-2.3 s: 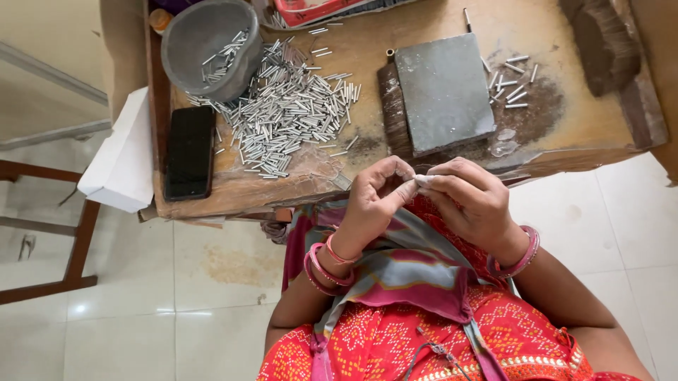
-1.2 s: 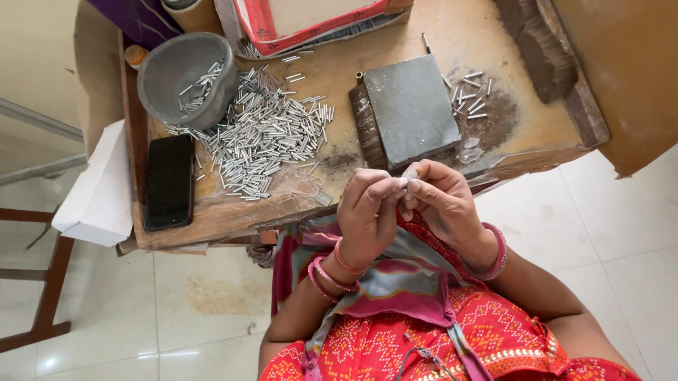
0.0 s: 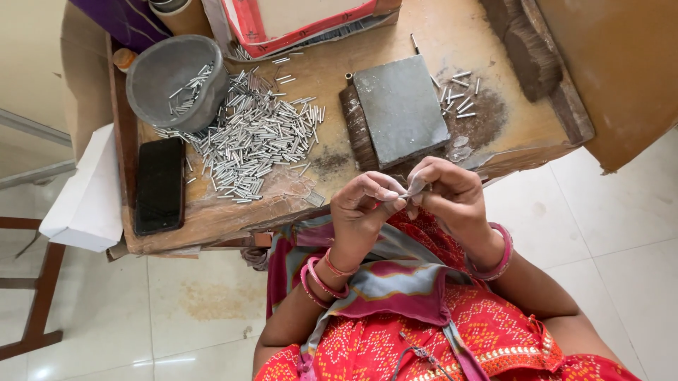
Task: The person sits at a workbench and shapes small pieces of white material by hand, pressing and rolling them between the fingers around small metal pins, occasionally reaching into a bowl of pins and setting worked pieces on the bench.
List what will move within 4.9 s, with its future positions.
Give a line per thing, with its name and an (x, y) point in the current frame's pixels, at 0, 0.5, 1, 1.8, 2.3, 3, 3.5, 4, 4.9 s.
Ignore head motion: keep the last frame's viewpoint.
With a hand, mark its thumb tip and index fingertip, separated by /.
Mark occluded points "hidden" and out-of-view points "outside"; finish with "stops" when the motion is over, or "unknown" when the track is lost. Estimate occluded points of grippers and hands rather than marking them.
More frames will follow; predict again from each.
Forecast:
left hand: (402, 203)/(388, 200) (399, 200)/(386, 196) (401, 200)/(394, 198) (404, 198)/(395, 202) (397, 188)/(390, 194) (385, 167)/(363, 141) (360, 159)/(357, 154) (366, 169)/(364, 155) (366, 173)/(367, 162)
right hand: (417, 196)/(417, 190) (410, 202)/(411, 169) (418, 195)/(421, 189) (413, 199)/(423, 195) (403, 185)/(410, 183) (431, 140)/(432, 141) (374, 172)/(373, 159) (373, 169)/(373, 157) (386, 206)/(382, 195)

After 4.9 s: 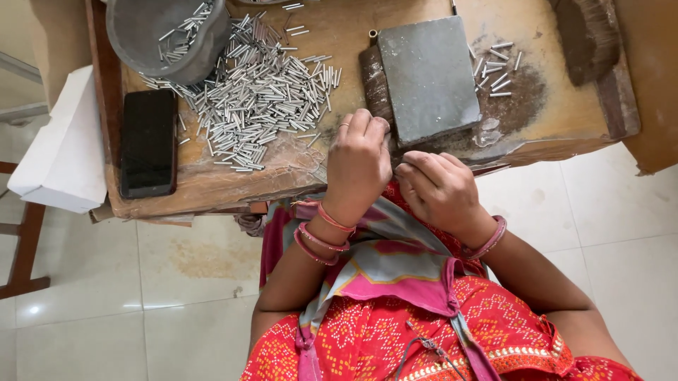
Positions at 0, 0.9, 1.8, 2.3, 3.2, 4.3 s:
left hand: (383, 141)/(385, 129) (406, 171)/(408, 167) (374, 162)/(368, 158) (351, 141)/(349, 138) (342, 140)/(349, 128) (410, 186)/(414, 172)
right hand: (402, 180)/(399, 167) (418, 177)/(429, 163) (389, 171)/(387, 145) (415, 164)/(417, 155) (415, 149)/(421, 143) (431, 185)/(420, 174)

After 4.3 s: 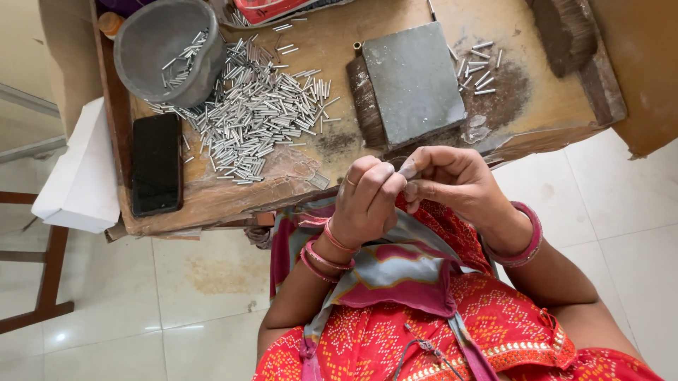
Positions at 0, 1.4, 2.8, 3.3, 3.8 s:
small metal pin: (400, 177) (405, 180) (405, 173) (408, 174) (413, 161)
left hand: (398, 187)/(400, 174) (403, 187)/(388, 182) (399, 175)/(385, 172) (403, 174)/(391, 175) (405, 162)/(395, 167)
right hand: (418, 185)/(408, 175) (423, 182)/(421, 175) (412, 174)/(423, 167) (414, 174)/(424, 170) (417, 162)/(424, 157)

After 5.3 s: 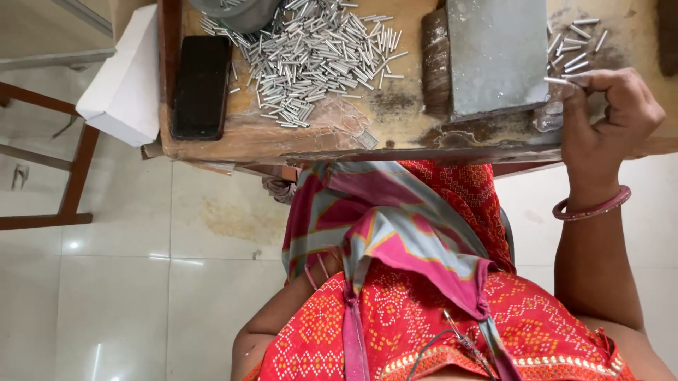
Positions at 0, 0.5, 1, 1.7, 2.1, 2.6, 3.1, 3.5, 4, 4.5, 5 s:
small metal pin: (556, 81) (551, 89) (574, 67) hidden hidden hidden hidden hidden hidden hidden hidden
right hand: (571, 97)/(580, 98) (566, 94)/(577, 97) (556, 99)/(574, 85) (452, 126)/(452, 112) (444, 122)/(445, 107) (438, 125)/(439, 117) (437, 176)/(436, 171) (435, 182)/(436, 175) (451, 182)/(449, 176) (441, 179)/(452, 167) (455, 156)/(455, 151)

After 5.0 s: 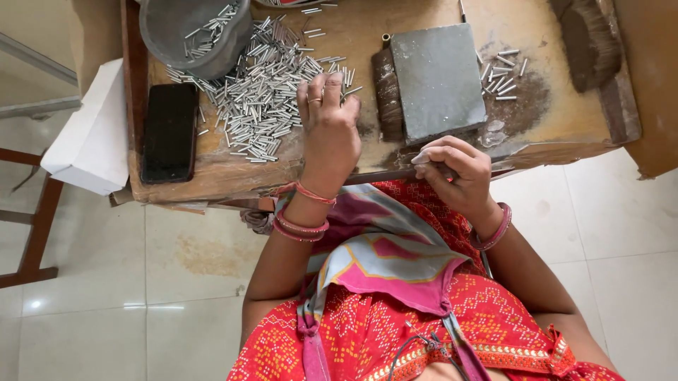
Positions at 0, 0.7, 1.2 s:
left hand: (351, 112)/(352, 101) (414, 176)/(417, 167) (415, 190)/(420, 180)
right hand: (421, 163)/(421, 158) (437, 170)/(429, 170) (436, 192)/(429, 180)

